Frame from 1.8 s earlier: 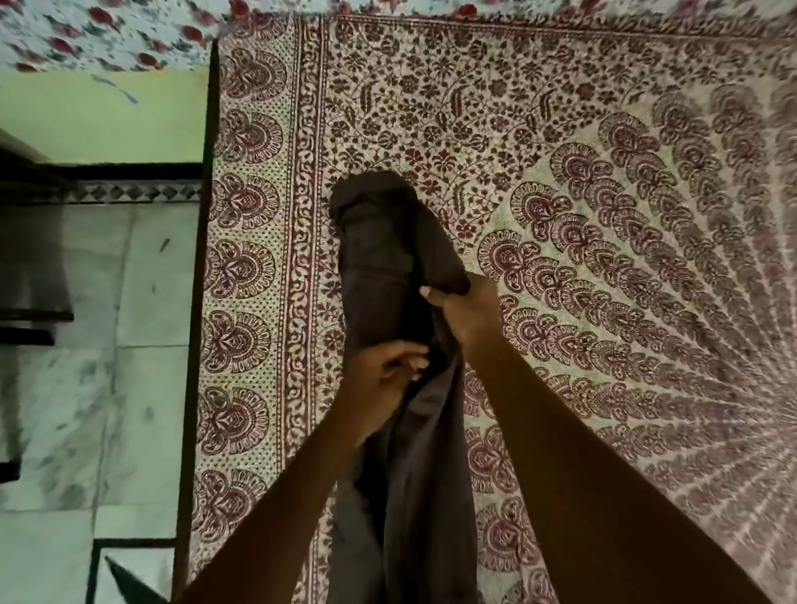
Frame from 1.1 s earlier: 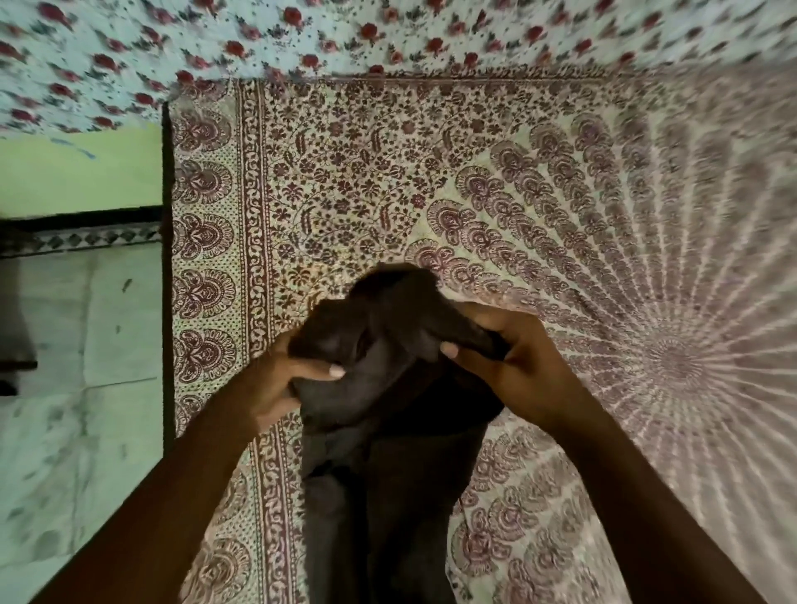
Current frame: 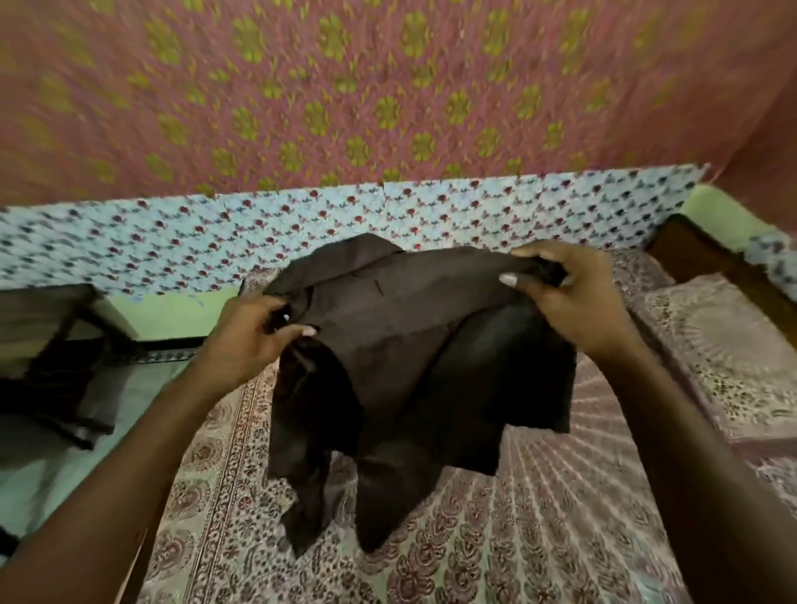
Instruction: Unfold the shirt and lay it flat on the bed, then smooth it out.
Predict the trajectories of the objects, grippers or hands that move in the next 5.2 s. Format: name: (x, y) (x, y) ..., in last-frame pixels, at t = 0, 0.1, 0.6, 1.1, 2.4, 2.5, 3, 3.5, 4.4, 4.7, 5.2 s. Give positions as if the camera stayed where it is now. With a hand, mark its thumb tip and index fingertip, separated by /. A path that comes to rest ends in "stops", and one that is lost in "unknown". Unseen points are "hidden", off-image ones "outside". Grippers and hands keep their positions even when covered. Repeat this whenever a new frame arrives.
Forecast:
dark brown long-sleeved shirt: (411, 367) (435, 369) (486, 363) (531, 386) (613, 415) (626, 431) (610, 438) (543, 427) (482, 377) (476, 384) (468, 387)
left hand: (317, 325)/(299, 320) (317, 314)/(310, 309) (382, 329)/(338, 308) (410, 374)/(403, 366) (470, 330)/(451, 347) (473, 356)/(450, 373) (382, 282)/(429, 278) (423, 349)/(422, 322) (406, 331)/(407, 303) (413, 347)/(410, 324) (448, 316)/(430, 321)
right hand: (508, 277)/(510, 257) (533, 266)/(534, 246) (596, 206)/(592, 197) (691, 240)/(706, 240) (753, 314)/(779, 310) (774, 333)/outside (786, 274)/outside (641, 318)/(641, 293) (535, 300)/(536, 299) (515, 330)/(517, 327) (471, 320)/(475, 320)

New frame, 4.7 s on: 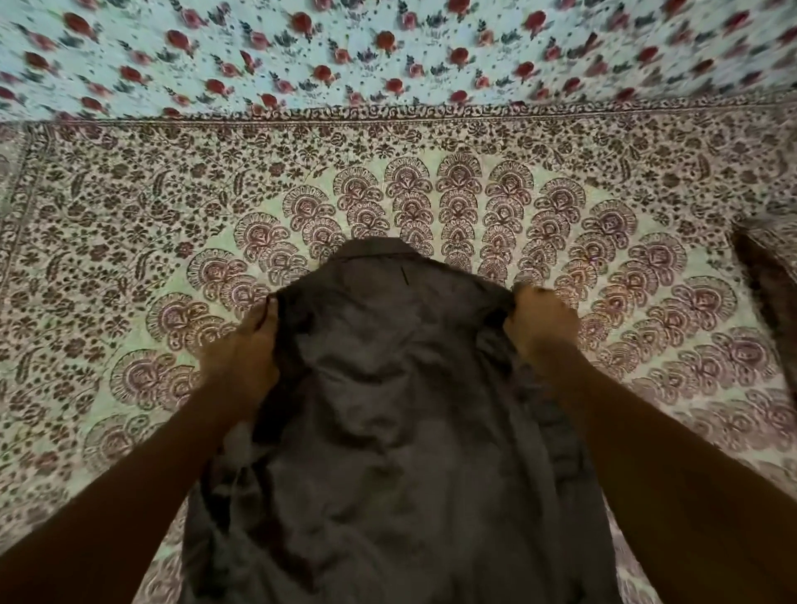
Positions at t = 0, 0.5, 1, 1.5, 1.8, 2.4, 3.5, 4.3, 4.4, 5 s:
dark brown long-sleeved shirt: (401, 461) (394, 435) (389, 412) (387, 431) (382, 439) (387, 464) (385, 545) (390, 553) (390, 558) (398, 576)
left hand: (271, 358)/(270, 296) (369, 269)/(337, 269) (367, 314)/(353, 291) (324, 372)/(304, 333) (308, 371)/(288, 335) (348, 494)/(332, 440) outside outside outside outside
right hand: (513, 317)/(519, 306) (423, 269)/(434, 266) (387, 320)/(391, 288) (381, 372)/(386, 332) (411, 358)/(437, 323) (373, 486)/(373, 438) outside outside outside outside

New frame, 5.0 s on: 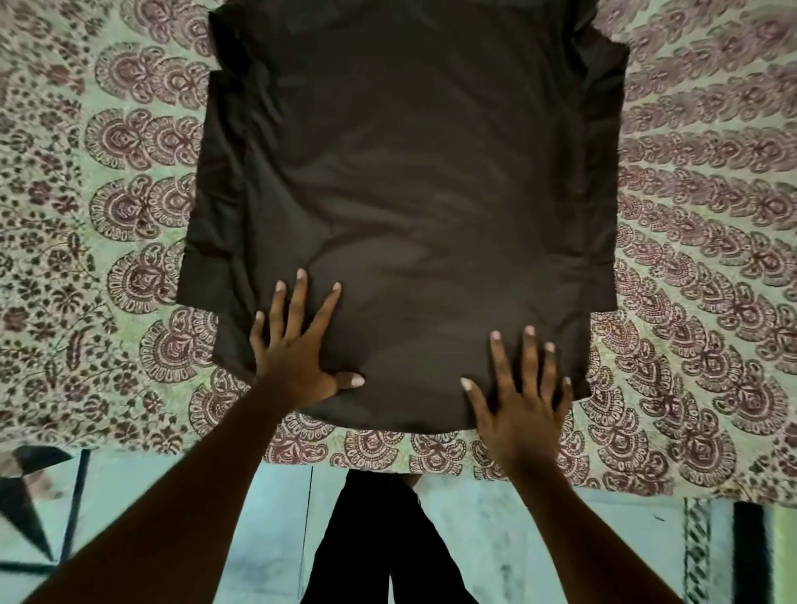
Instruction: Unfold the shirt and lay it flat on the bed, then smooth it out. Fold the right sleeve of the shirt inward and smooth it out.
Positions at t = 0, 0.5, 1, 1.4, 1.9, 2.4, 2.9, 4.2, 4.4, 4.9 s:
dark brown long-sleeved shirt: (411, 193) (402, 190) (403, 181) (402, 181) (403, 183) (420, 166) (476, 149) (699, 51) (719, 43) outside
left hand: (373, 383)/(334, 284) (358, 404)/(296, 295) (360, 406)/(327, 275) (358, 404)/(321, 277) (426, 358)/(411, 264) (490, 318)/(472, 260) (553, 310)/(534, 251) outside outside outside
right hand: (467, 381)/(500, 338) (420, 396)/(431, 344) (486, 302)/(516, 266) (343, 282)/(324, 251) (467, 307)/(486, 266) (597, 303)/(600, 291) (731, 238)/(741, 233) outside outside outside

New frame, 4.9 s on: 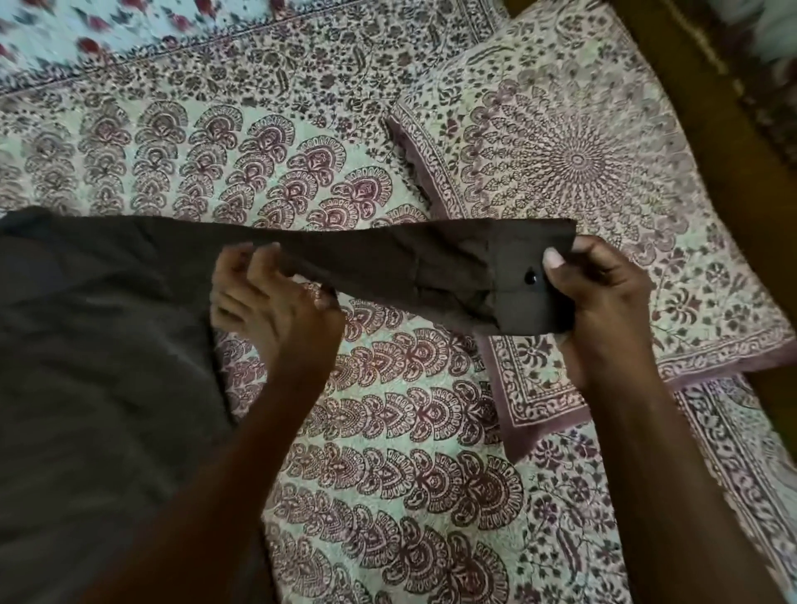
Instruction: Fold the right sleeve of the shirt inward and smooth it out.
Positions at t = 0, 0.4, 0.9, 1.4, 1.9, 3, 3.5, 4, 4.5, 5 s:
dark brown long-sleeved shirt: (106, 405) (148, 359) (166, 338) (61, 391) (55, 423) (73, 381) (129, 333) (79, 381) (39, 460) (36, 493)
left hand: (317, 303)/(270, 252) (379, 316)/(352, 267) (367, 302)/(345, 263) (213, 291)/(204, 266) (134, 316)/(111, 290) (280, 288)/(265, 246) (308, 300)/(285, 255) (206, 323)/(195, 291) (150, 461)/(132, 427) outside/(194, 543)
right hand: (542, 260)/(546, 248) (547, 198)/(551, 189) (469, 230)/(472, 186) (337, 301)/(338, 261) (144, 295)/(137, 256) (307, 277)/(322, 234) (441, 268)/(443, 221) (279, 306)/(282, 265) (170, 408)/(153, 361) (139, 423)/(132, 371)

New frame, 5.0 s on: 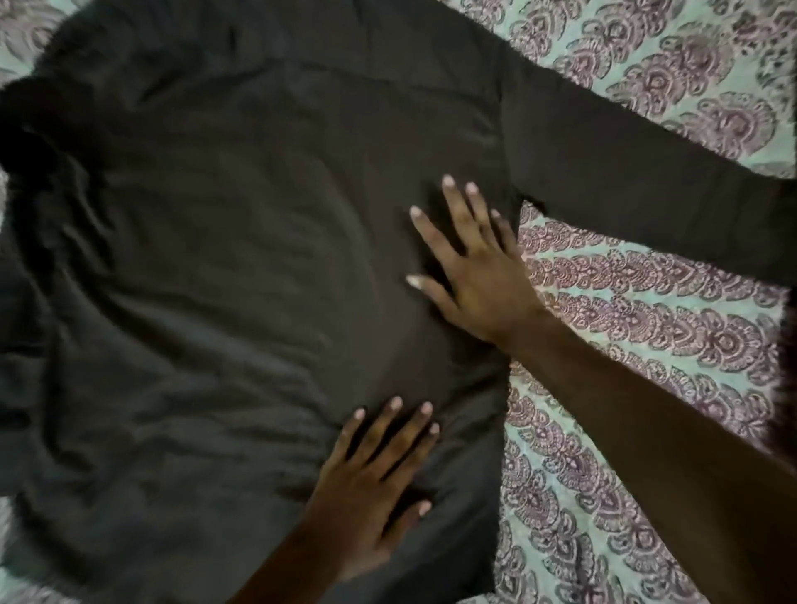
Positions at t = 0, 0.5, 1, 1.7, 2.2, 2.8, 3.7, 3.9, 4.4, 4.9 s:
dark brown long-sleeved shirt: (286, 299) (273, 308) (271, 360) (260, 372) (266, 365) (259, 376) (258, 399) (265, 393) (262, 382) (253, 388)
left hand: (421, 499)/(428, 426) (373, 536)/(370, 457) (331, 517)/(315, 447) (329, 599)/(319, 513) (330, 598)/(322, 508) outside/(324, 512) outside/(322, 523) (300, 592)/(286, 501) outside/(285, 501) outside/(271, 544)
right hand: (417, 275)/(425, 213) (456, 486)/(461, 420) (422, 578)/(450, 520) (436, 600)/(493, 566) (503, 593)/(501, 592) (468, 576)/(485, 585) (454, 585)/(488, 563) (353, 539)/(389, 486) (343, 585)/(394, 523) (354, 561)/(402, 506)

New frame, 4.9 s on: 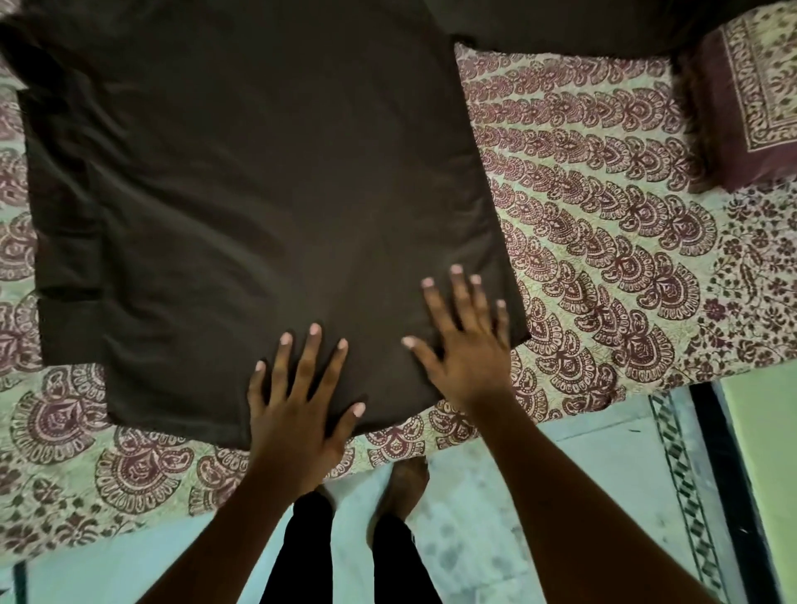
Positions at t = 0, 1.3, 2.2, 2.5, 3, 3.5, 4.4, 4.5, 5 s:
dark brown long-sleeved shirt: (286, 199) (283, 197) (274, 184) (270, 187) (268, 171) (274, 157) (268, 145) (267, 149) (259, 132)
left hand: (357, 406)/(338, 346) (186, 375)/(160, 333) (257, 342)/(227, 267) (245, 307)/(217, 245) (230, 249)/(174, 171) (214, 224)/(163, 157) (215, 228)/(165, 160) (214, 226)/(165, 157) (83, 188)/(67, 162)
right hand: (409, 336)/(434, 281) (255, 386)/(227, 326) (399, 291)/(433, 248) (318, 279)/(338, 220) (329, 210)/(375, 166) (372, 159)/(421, 129) (344, 99)/(384, 67) (373, 81)/(430, 77) (174, 168)/(171, 108)

